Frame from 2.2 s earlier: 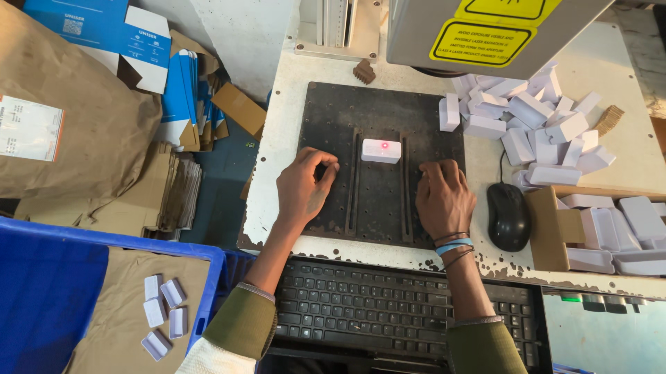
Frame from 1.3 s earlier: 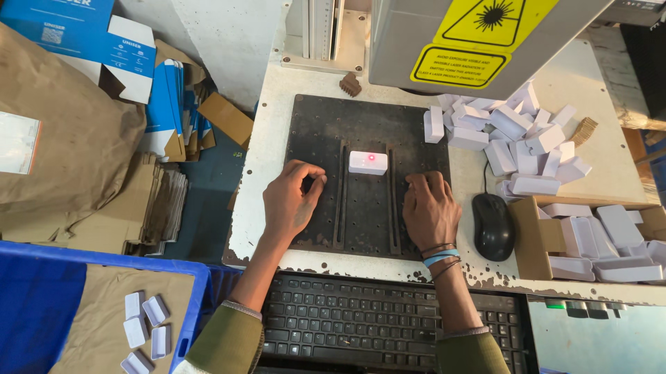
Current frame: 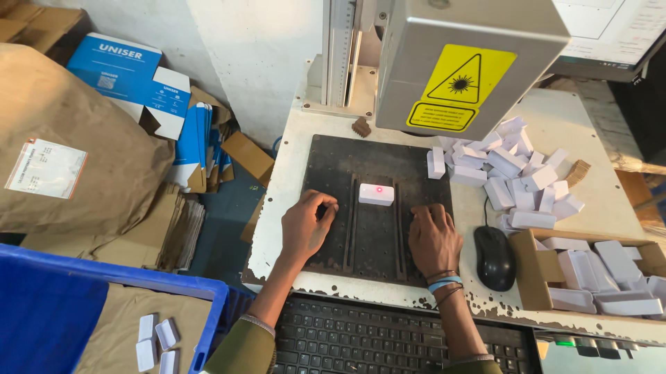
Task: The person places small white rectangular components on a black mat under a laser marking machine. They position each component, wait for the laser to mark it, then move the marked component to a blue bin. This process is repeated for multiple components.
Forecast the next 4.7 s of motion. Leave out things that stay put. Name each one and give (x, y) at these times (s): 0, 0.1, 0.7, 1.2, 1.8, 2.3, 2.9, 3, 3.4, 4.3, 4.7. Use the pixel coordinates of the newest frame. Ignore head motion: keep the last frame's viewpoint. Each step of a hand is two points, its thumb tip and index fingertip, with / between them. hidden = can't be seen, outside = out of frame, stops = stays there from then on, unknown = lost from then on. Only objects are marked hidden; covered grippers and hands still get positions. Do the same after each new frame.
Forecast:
small white rectangular plastic component: (376, 194) (376, 194) (376, 194) (376, 194) (376, 194) (376, 194) (376, 194) (376, 194) (376, 194) outside (124, 325)
small white rectangular plastic component: (436, 162) (436, 162) (436, 162) (436, 162) (436, 162) (436, 162) (436, 162) (436, 162) (436, 162) (430, 183) (428, 192)
left hand: (335, 207)/(334, 205) (334, 207)/(333, 205) (334, 207)/(332, 204) (335, 207)/(333, 205) (333, 206)/(332, 203) (332, 204)/(330, 201) (331, 203)/(329, 199) (332, 203)/(329, 200) (347, 199)/(336, 180) (138, 368)/(106, 372) (142, 303)/(126, 292)

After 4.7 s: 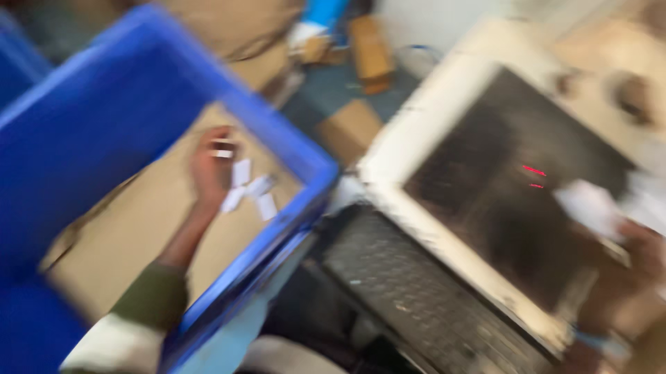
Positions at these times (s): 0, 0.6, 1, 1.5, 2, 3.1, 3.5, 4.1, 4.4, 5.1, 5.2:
small white rectangular plastic component: (223, 150) (260, 188) stops
small white rectangular plastic component: (589, 207) (518, 179) stops
left hand: (242, 140)/(233, 121) (495, 189)/(508, 151) (491, 186)/(498, 157) (493, 185)/(500, 156) stops
right hand: (583, 228)/(610, 228) (510, 197)/(542, 177) (515, 198)/(547, 180) (519, 196)/(554, 177) (521, 196)/(555, 177) (523, 196)/(558, 175) (524, 196)/(557, 176) (525, 196)/(561, 175) stops

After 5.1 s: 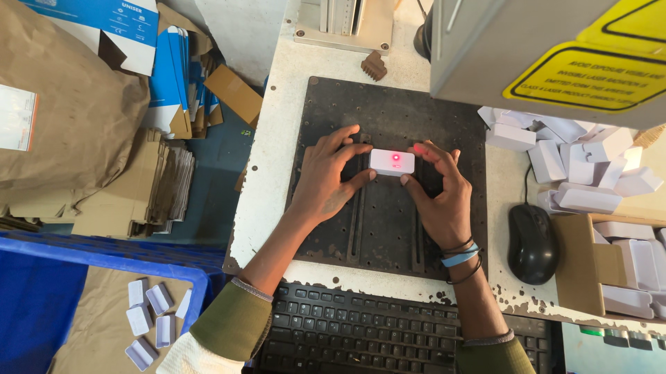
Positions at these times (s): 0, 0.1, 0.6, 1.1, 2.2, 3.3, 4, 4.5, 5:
left hand: (375, 176)/(367, 149) (375, 177)/(367, 148) (328, 180)/(321, 154) (297, 193)/(296, 175) (298, 194)/(294, 190) (293, 192)/(271, 223) (298, 199)/(278, 228) (299, 199)/(274, 226) (299, 195)/(293, 196)
right hand: (405, 178)/(422, 144) (405, 179)/(421, 145) (459, 236)/(470, 221) (437, 366)/(448, 347) (460, 277)/(471, 259) stops

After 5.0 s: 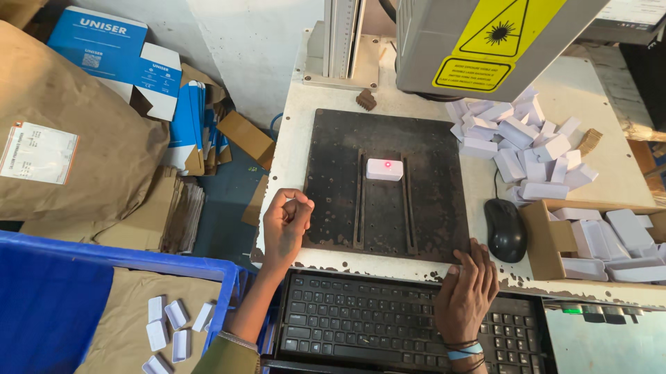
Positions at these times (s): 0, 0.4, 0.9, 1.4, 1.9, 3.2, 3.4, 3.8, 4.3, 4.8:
left hand: (311, 201)/(306, 202) (301, 202)/(310, 207) (296, 197)/(305, 202) (303, 196)/(308, 213) (316, 203)/(302, 230) (314, 199)/(316, 195) (314, 199)/(318, 196) (312, 197)/(319, 198) (311, 199)/(316, 208) (311, 199)/(309, 221)

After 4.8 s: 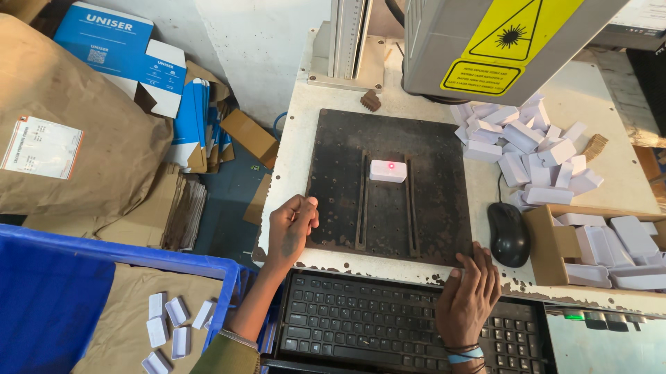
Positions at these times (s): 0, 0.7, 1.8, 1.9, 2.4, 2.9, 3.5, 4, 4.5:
left hand: (313, 199)/(312, 221) (314, 197)/(320, 212) (310, 195)/(308, 195) (310, 195)/(309, 195) (312, 197)/(309, 198) (315, 199)/(312, 197) (314, 200)/(312, 200) (314, 196)/(313, 191) (448, 266)/(474, 257)

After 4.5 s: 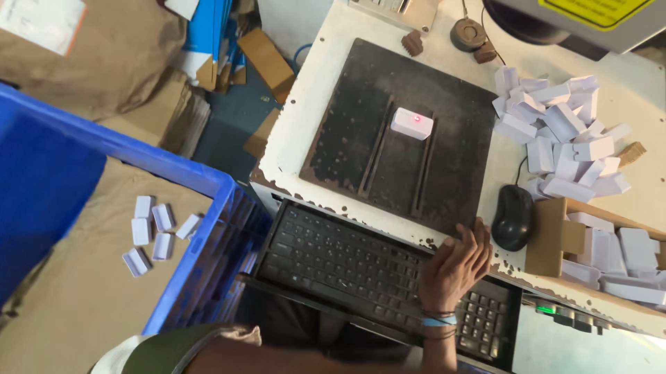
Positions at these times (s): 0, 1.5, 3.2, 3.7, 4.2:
left hand: (444, 235)/(474, 232) (399, 144)/(405, 98) (116, 169)/(86, 162) (291, 150)/(279, 148) (302, 150)/(290, 148)

